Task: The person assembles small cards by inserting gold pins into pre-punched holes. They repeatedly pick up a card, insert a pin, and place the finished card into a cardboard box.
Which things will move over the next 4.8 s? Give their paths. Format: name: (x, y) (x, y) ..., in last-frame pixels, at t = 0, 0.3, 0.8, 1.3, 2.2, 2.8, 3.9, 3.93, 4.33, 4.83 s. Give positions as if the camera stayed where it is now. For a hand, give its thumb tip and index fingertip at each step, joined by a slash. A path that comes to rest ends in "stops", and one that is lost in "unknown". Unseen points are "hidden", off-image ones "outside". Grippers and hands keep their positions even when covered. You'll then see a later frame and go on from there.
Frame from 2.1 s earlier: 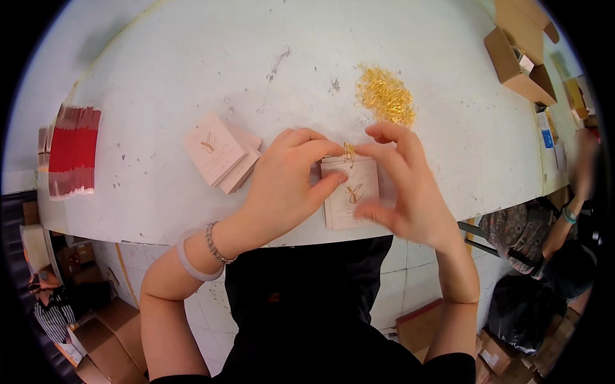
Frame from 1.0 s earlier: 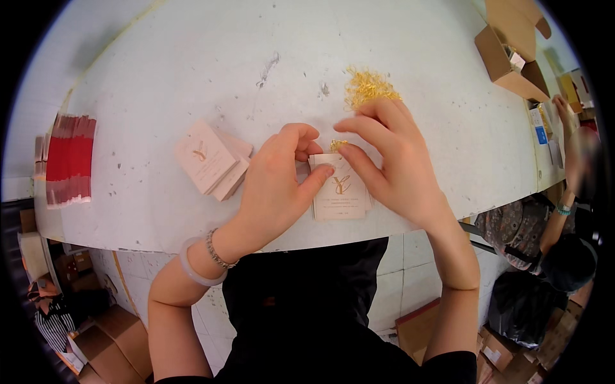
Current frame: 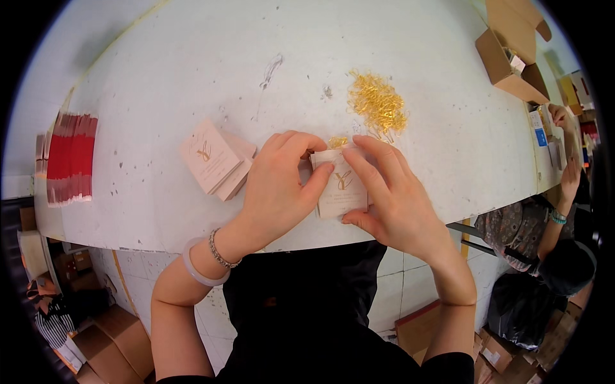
pale pink card with gold logo: (209, 156) (209, 156) (209, 156) (209, 156) (209, 156) (209, 156) (209, 156) (209, 156) (214, 153) (202, 131)
small gold safety pin: hidden hidden hidden (250, 232) (246, 236) (247, 242) (244, 224) (241, 220) (265, 212) (260, 219)
left hand: (322, 166)/(321, 149) (319, 164)/(316, 140) (231, 191)/(221, 176) (266, 232)/(254, 224) (245, 234)/(244, 224) (252, 240)/(247, 239) (242, 222)/(245, 218) (242, 220)/(244, 217) (204, 150)/(184, 130) (191, 131)/(184, 116)
right hand: (354, 218)/(350, 153) (371, 191)/(375, 146) (389, 116)/(389, 112) (278, 218)/(275, 212) (259, 226)/(264, 232) (263, 231)/(269, 240) (271, 226)/(271, 222) (268, 224)/(268, 220) (279, 213)/(275, 210) (284, 209)/(276, 196)

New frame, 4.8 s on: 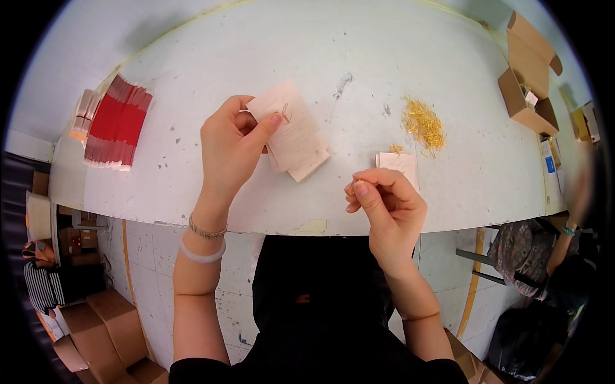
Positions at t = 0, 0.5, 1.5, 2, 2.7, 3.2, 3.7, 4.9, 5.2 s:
pale pink card with gold logo: (285, 120) (333, 168) (382, 180) (409, 183) (398, 179) stops
small gold safety pin: (352, 185) (350, 171) (396, 173) (408, 156) (396, 146) stops
small gold safety pin: hidden hidden hidden hidden hidden hidden (430, 148) (390, 243) (377, 240)
left hand: (274, 118)/(265, 106) (313, 165)/(312, 148) (366, 186)/(382, 177) (390, 178)/(386, 167) (376, 162)/(374, 152) (376, 158)/(375, 145) (387, 166)/(390, 154) (381, 243)/(387, 239) (366, 237)/(371, 232)
right hand: (358, 188)/(353, 177) (352, 173)/(353, 164) (395, 171)/(398, 167) (408, 148)/(408, 148) (399, 144)/(399, 145) (427, 156)/(429, 154) (431, 159)/(431, 157) (392, 244)/(396, 242) (377, 245)/(383, 242)

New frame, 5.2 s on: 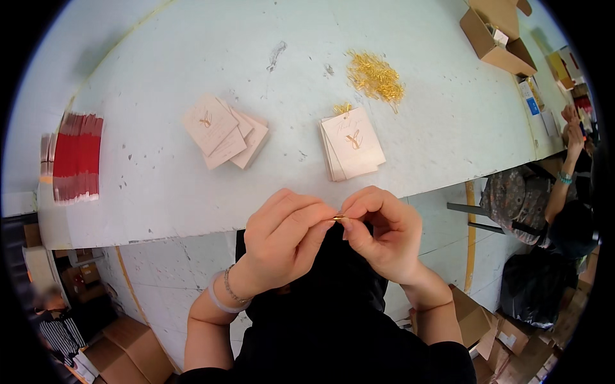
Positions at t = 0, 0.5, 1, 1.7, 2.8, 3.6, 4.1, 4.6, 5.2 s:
pale pink card with gold logo: (209, 124) (209, 124) (216, 122) (265, 176) (311, 197) (355, 142) (352, 136) (343, 127) (343, 127)
pale pink card with gold logo: hidden hidden hidden hidden hidden (338, 184) (317, 197) (300, 200) (313, 211)
pale pink card with gold logo: hidden hidden hidden hidden hidden (316, 199) (304, 208) (316, 204) (304, 220)
small gold safety pin: (339, 218) (331, 214) (328, 221) (269, 141) (316, 179) (345, 111) stops
left hand: (326, 217)/(328, 211) (320, 217)/(320, 212) (195, 124)/(179, 108) (247, 163)/(239, 164) (287, 203)/(311, 186) (338, 140)/(324, 152) (317, 165)/(303, 166) (283, 162)/(287, 163) (303, 170)/(302, 167)
right hand: (341, 223)/(347, 220) (331, 218)/(340, 216) (336, 226)/(339, 224) (297, 160)/(294, 148) (328, 185)/(337, 180) (350, 109)/(358, 109) (352, 108)/(360, 110) (369, 81)/(374, 78) (369, 66)/(371, 64)

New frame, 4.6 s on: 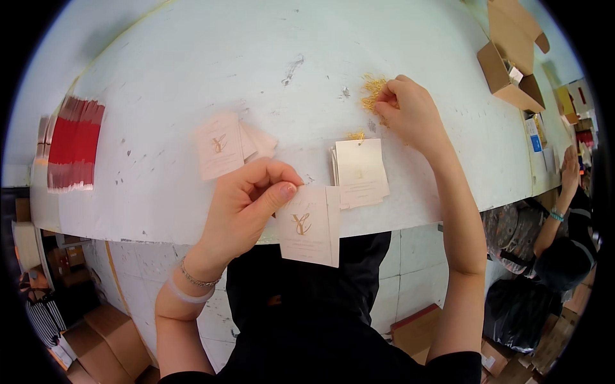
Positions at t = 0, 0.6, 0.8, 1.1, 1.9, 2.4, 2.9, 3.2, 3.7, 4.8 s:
pale pink card with gold logo: (304, 226) (316, 238) (324, 229) (312, 225) (291, 238) (296, 235) (283, 232) (289, 234) (302, 228) (351, 217)
pale pink card with gold logo: (319, 230) (306, 245) (301, 242) (284, 248) hidden hidden (268, 255) (270, 256) hidden (296, 246)
small gold safety pin: hidden (382, 90) (370, 107) (317, 176) (295, 205) (299, 200) (310, 205) (299, 212) (302, 220) (346, 179)
left hand: (290, 186)/(294, 187) (310, 197)/(309, 193) (317, 194)/(318, 181) (300, 187)/(302, 177) (279, 218)/(285, 203) (278, 224)/(288, 203) (296, 221)/(269, 201) (304, 229)/(263, 219) (304, 229)/(271, 230) (330, 198)/(309, 191)
right hand: (381, 106)/(387, 103) (384, 91)/(386, 90) (375, 109)/(374, 111) (325, 172)/(320, 167) (303, 205)/(304, 211) (303, 200)/(305, 210) (314, 201)/(320, 208) (311, 212)/(318, 216) (318, 217)/(330, 225) (351, 165)/(359, 173)

